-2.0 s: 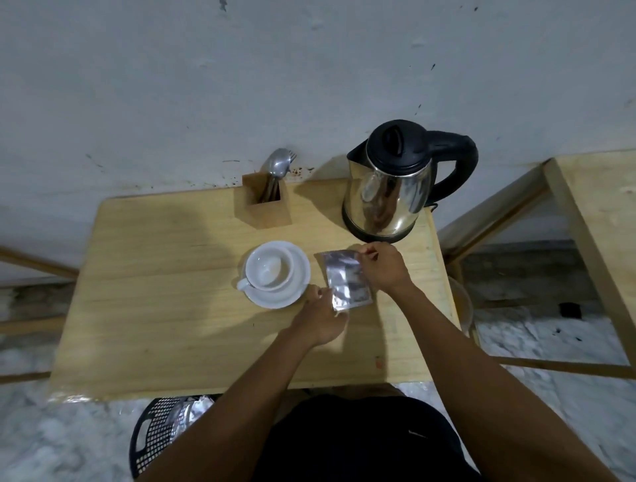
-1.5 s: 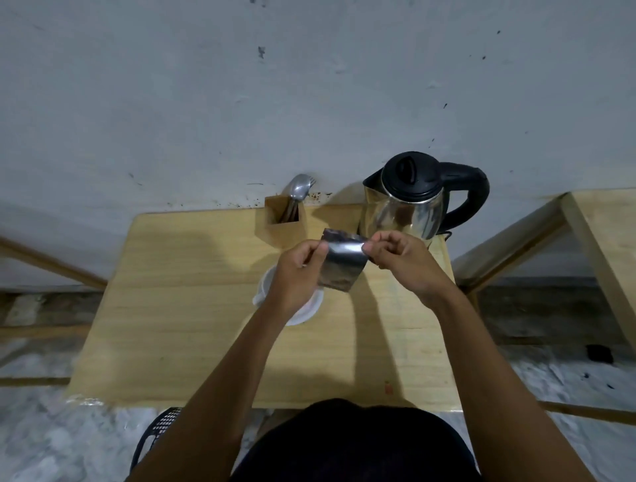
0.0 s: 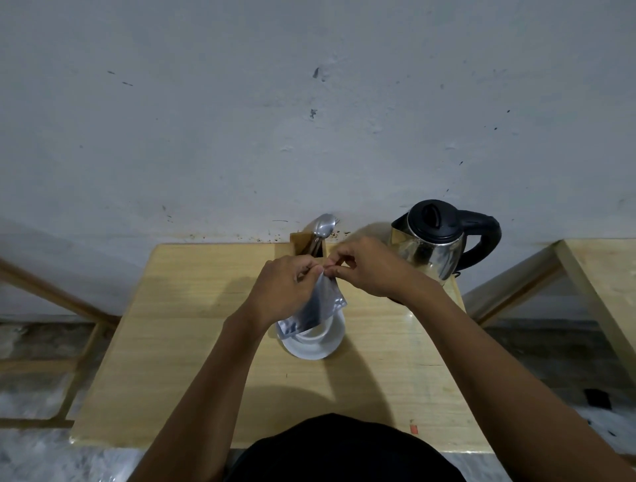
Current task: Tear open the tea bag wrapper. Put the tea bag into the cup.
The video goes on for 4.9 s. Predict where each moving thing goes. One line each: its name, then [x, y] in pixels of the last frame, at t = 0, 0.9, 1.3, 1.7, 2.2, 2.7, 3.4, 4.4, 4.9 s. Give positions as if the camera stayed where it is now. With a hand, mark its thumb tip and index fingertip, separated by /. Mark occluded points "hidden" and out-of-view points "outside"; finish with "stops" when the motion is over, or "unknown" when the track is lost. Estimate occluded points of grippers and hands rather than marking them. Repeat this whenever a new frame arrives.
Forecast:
silver foil sachet: [313, 305] [309, 290] [314, 273] [300, 286] [296, 287] [301, 291] [289, 295] [267, 292] [236, 297]
small silver foil strip: hidden hidden hidden hidden hidden hidden [309, 283] [323, 286] [282, 303]
left hand: [319, 265]/[327, 269] [310, 247]/[317, 262] [310, 247]/[318, 255] [298, 239]/[307, 256] [297, 254]/[302, 263] [301, 257]/[313, 262] [290, 261]/[301, 269] [254, 264]/[267, 265] [221, 274]/[232, 272]
right hand: [324, 271]/[327, 271] [318, 258]/[320, 256] [312, 250]/[315, 248] [311, 248]/[307, 246] [305, 256]/[304, 251] [314, 264]/[311, 259] [316, 278]/[312, 275] [338, 284]/[334, 278] [289, 285]/[288, 286]

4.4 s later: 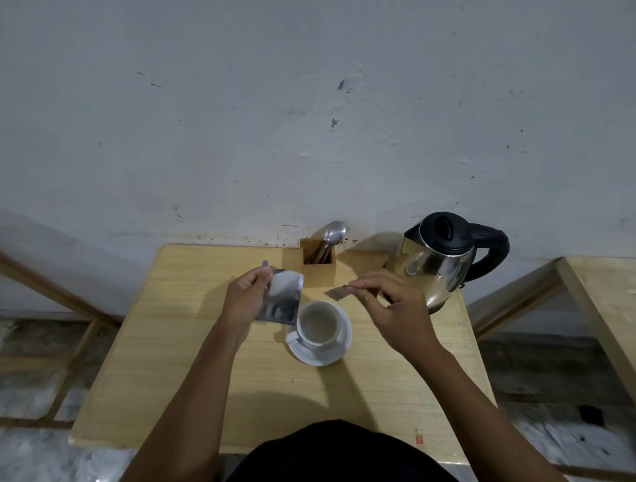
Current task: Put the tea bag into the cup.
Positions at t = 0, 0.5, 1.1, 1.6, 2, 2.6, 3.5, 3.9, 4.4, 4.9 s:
silver foil sachet: [279, 296] [249, 300] [228, 318] [263, 317] [301, 321] [341, 333] [314, 321] [320, 308] [317, 310] [322, 306]
small silver foil strip: [340, 292] [292, 307] [263, 317] [262, 318] stops
left hand: [268, 268]/[281, 269] [236, 276]/[246, 275] [215, 293]/[221, 289] [250, 293]/[255, 288] [280, 310]/[290, 311] [296, 337]/[299, 329] [302, 316]/[306, 305] [298, 310]/[301, 306] [304, 308]/[305, 301] [310, 306]/[313, 305]
right hand: [354, 291]/[351, 285] [301, 290]/[299, 291] [264, 298]/[267, 294] [280, 319]/[280, 327] [313, 331]/[312, 336] [348, 322]/[346, 315] [317, 306]/[312, 305] [332, 301]/[328, 287] [329, 304]/[324, 296] [341, 302]/[338, 294]

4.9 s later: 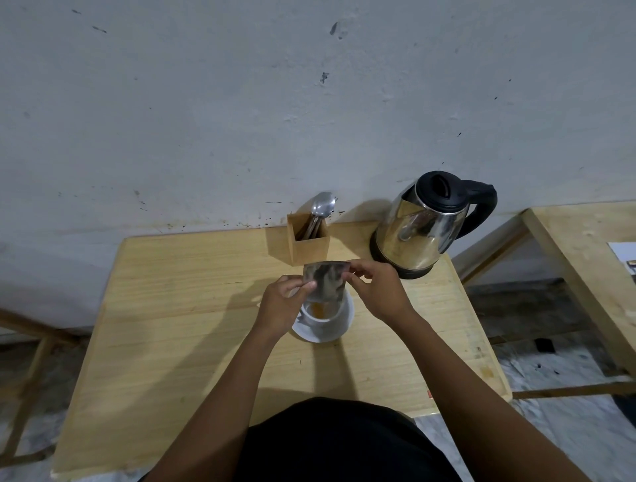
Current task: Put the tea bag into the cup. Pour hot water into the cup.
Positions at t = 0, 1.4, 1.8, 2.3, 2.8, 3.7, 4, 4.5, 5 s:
silver foil sachet: [325, 281] [326, 281] [326, 279] [320, 278] [320, 274] [268, 303] [260, 308] stops
left hand: [312, 283]/[314, 282] [318, 285]/[321, 287] [326, 285]/[324, 287] [321, 283]/[315, 289] [311, 274]/[308, 270] [254, 304]/[250, 319] [255, 313]/[237, 303] [268, 309]/[267, 305] [300, 304]/[300, 306]
right hand: [345, 274]/[340, 267] [340, 280]/[339, 279] [340, 279]/[340, 278] [335, 282]/[334, 282] [339, 275]/[339, 272] [312, 315]/[329, 275] [312, 319]/[327, 277] [345, 296]/[345, 274] [420, 260]/[424, 273]

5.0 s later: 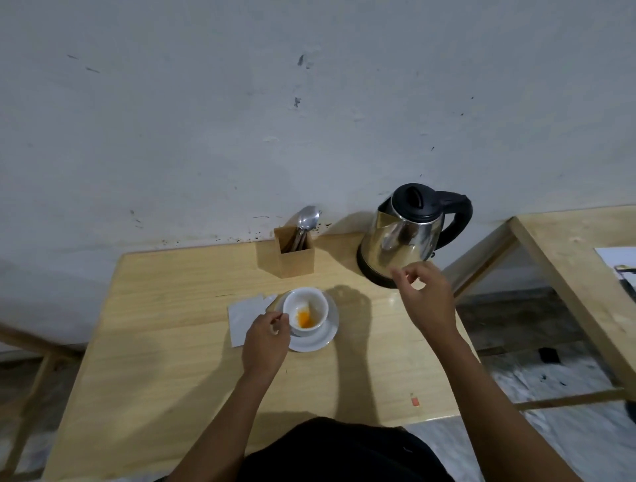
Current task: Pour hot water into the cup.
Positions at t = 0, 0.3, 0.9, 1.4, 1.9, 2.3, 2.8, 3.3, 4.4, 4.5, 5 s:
steel electric kettle with black handle: [402, 235] [402, 235] [407, 234] [410, 232] [410, 227] [393, 256] [379, 275] [380, 282] [404, 284] stops
right hand: [394, 268]/[400, 281] [440, 215]/[444, 207] [438, 188]/[441, 203] [440, 190]/[464, 214] [432, 184]/[464, 203] [375, 209]/[422, 208] [340, 246]/[385, 231] [333, 255]/[374, 239] [354, 254]/[394, 235] stops

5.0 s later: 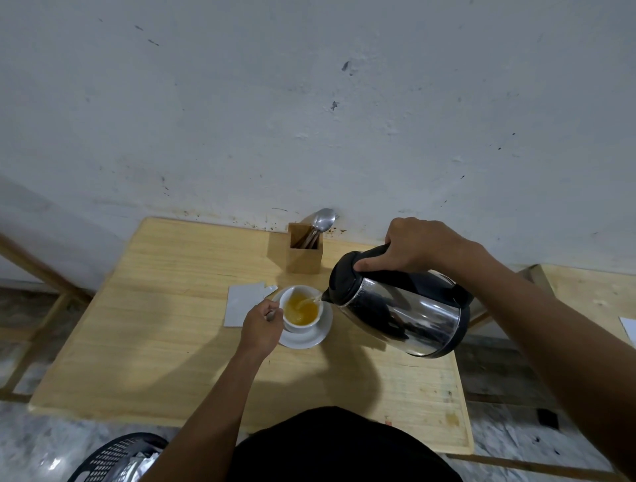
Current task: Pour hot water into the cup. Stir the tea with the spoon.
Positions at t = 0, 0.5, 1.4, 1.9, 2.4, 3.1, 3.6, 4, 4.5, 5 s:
steel electric kettle with black handle: [396, 304] [395, 306] [405, 279] [416, 256] stops
right hand: [354, 263]/[398, 252] [354, 266]/[398, 257] [435, 245]/[464, 261] [458, 226]/[473, 248] [454, 222]/[460, 243] [467, 211]/[473, 244] [417, 227]/[419, 223] [319, 237]/[321, 244] [314, 232]/[320, 240] [320, 223]/[321, 232]

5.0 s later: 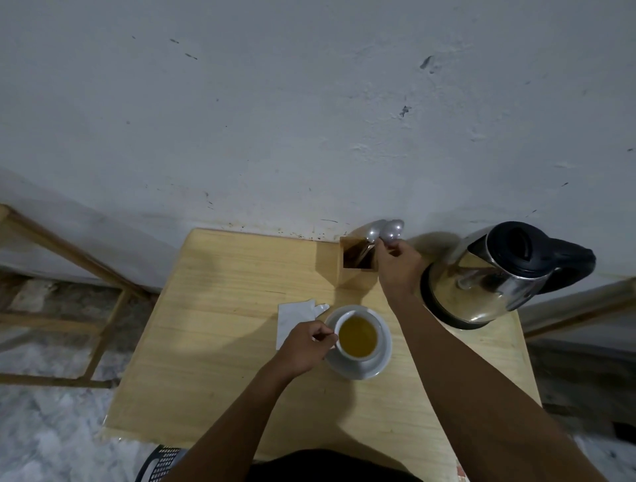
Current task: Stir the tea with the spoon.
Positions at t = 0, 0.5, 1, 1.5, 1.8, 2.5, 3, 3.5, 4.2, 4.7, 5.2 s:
metal spoon: [385, 238] [387, 265] [385, 335] [371, 352] [370, 333] [369, 342] [371, 334] [367, 331] [375, 348] [384, 343] [385, 338]
right hand: [377, 240]/[377, 249] [385, 275]/[387, 269] [395, 343]/[389, 346] [385, 348]/[383, 346] [390, 325]/[387, 326] [383, 330]/[384, 323] [385, 326]/[384, 321] [383, 326]/[382, 323] [396, 361]/[386, 349] [403, 372]/[398, 355] [406, 368]/[401, 352]

